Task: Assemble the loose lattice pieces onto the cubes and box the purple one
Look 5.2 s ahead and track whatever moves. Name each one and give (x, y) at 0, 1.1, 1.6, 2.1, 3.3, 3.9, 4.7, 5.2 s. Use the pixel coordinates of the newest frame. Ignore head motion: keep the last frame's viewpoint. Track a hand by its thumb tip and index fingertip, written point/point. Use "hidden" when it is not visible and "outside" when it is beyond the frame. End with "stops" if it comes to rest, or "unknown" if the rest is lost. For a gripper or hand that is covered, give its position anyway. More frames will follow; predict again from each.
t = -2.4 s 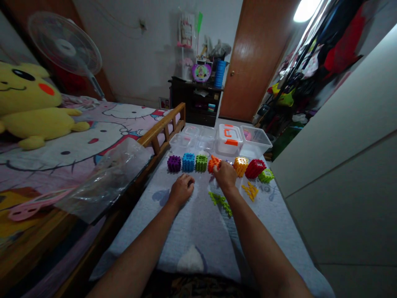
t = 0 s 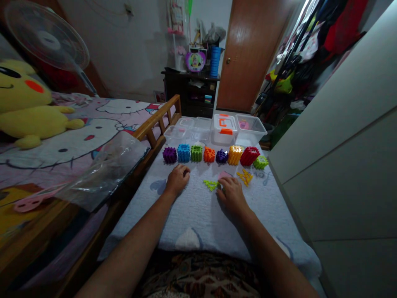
lime green triangular lattice piece: (210, 185) (209, 193) (218, 198) (218, 202) (233, 197) (232, 197) (233, 196) (236, 205)
lime green triangular lattice piece: (221, 185) (235, 191) stops
right hand: (219, 189)/(217, 184) (216, 196)/(208, 188) (216, 203)/(218, 197) (224, 206)/(219, 198) (241, 199)/(238, 194) (239, 199)/(237, 194) (237, 199)/(237, 193) (244, 203)/(238, 206)

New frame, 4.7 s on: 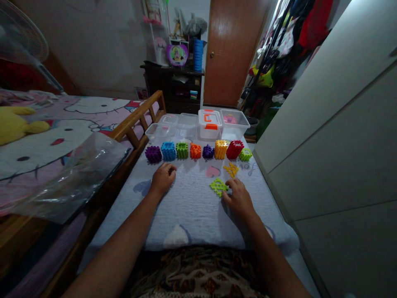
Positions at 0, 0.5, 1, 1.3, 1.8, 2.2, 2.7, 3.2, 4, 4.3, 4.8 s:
lime green triangular lattice piece: (220, 190) (223, 197) (225, 193) (222, 187) (218, 182) (217, 182) (217, 180) (247, 154) stops
lime green triangular lattice piece: (216, 184) (216, 184) (216, 184) (216, 184) (216, 184) (216, 183) (216, 181) (248, 154) (248, 151) (248, 151) hidden
right hand: (223, 192)/(224, 186) (230, 194)/(225, 198) (225, 199)/(227, 194) (228, 192)/(220, 185) (223, 186)/(216, 175) (225, 184)/(223, 184) (225, 185)/(223, 185) (252, 163)/(252, 163) (250, 155)/(249, 157) (249, 156)/(249, 157) (229, 173)/(230, 169)

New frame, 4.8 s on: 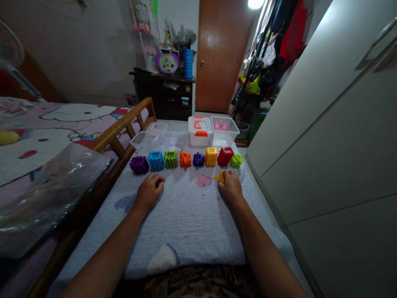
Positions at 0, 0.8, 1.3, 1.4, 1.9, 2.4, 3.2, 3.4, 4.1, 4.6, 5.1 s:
yellow triangular lattice piece: (221, 175) (210, 181) (216, 179) (214, 181) (217, 182) (209, 181) stops
yellow triangular lattice piece: (218, 178) (203, 193) (203, 193) (203, 193) (203, 193) (203, 193) (205, 196) (205, 196) (202, 198) (200, 199) (213, 181)
right hand: (221, 181)/(222, 176) (215, 181)/(213, 180) (218, 180)/(220, 171) (221, 180)/(219, 175) (221, 183)/(220, 171) (213, 186)/(210, 180) (212, 192)/(206, 186) (207, 195)/(204, 190) (205, 200)/(204, 197) (205, 203)/(204, 197) (216, 185)/(216, 183)

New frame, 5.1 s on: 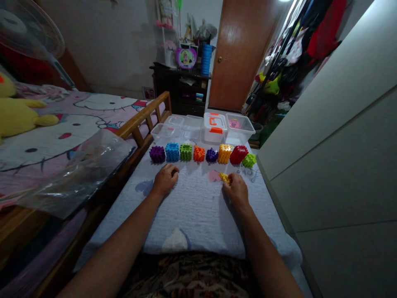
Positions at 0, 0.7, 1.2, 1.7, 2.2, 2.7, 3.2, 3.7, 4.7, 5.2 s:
yellow triangular lattice piece: (225, 179) (225, 181) (226, 181) (225, 180) (227, 169) (227, 146) (227, 147) hidden hidden hidden
yellow triangular lattice piece: (225, 177) (225, 179) (226, 179) (225, 178) (227, 168) (227, 145) (227, 146) (226, 146) hidden hidden
left hand: (176, 173)/(178, 174) (176, 173)/(178, 174) (176, 174)/(178, 174) (176, 173)/(178, 174) (176, 174)/(178, 174) (176, 173)/(178, 174) (176, 173)/(178, 174) (175, 174)/(179, 174) (163, 136)/(168, 134) (163, 139)/(164, 140)
right hand: (227, 181)/(227, 180) (228, 184)/(229, 184) (228, 185)/(229, 186) (228, 185)/(229, 187) (231, 175)/(231, 176) (229, 150)/(231, 150) (228, 150)/(231, 151) (218, 173)/(216, 172) (215, 175)/(213, 177) (214, 175)/(213, 176)

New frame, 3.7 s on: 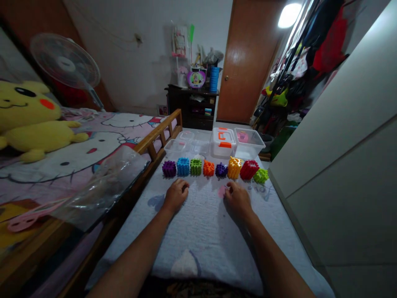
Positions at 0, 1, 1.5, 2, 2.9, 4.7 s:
small clear plastic container: (174, 149) (174, 149) (178, 145) (188, 160) (209, 193) (214, 201)
left hand: (186, 189)/(189, 189) (175, 151)/(180, 149) (175, 154)/(176, 154) unknown

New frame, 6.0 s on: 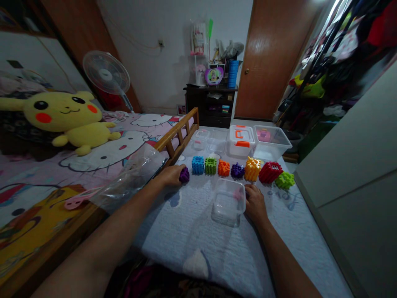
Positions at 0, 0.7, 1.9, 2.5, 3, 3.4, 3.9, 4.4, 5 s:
purple lattice cube: (184, 175) (230, 190) (234, 202) stops
left hand: (181, 182)/(185, 173) (221, 197)/(236, 186) (227, 204)/(235, 198) (225, 205)/(235, 198) (225, 201)/(233, 196) (227, 200)/(232, 196) (230, 198)/(234, 196) (230, 197)/(235, 196) (234, 191)/(238, 190)

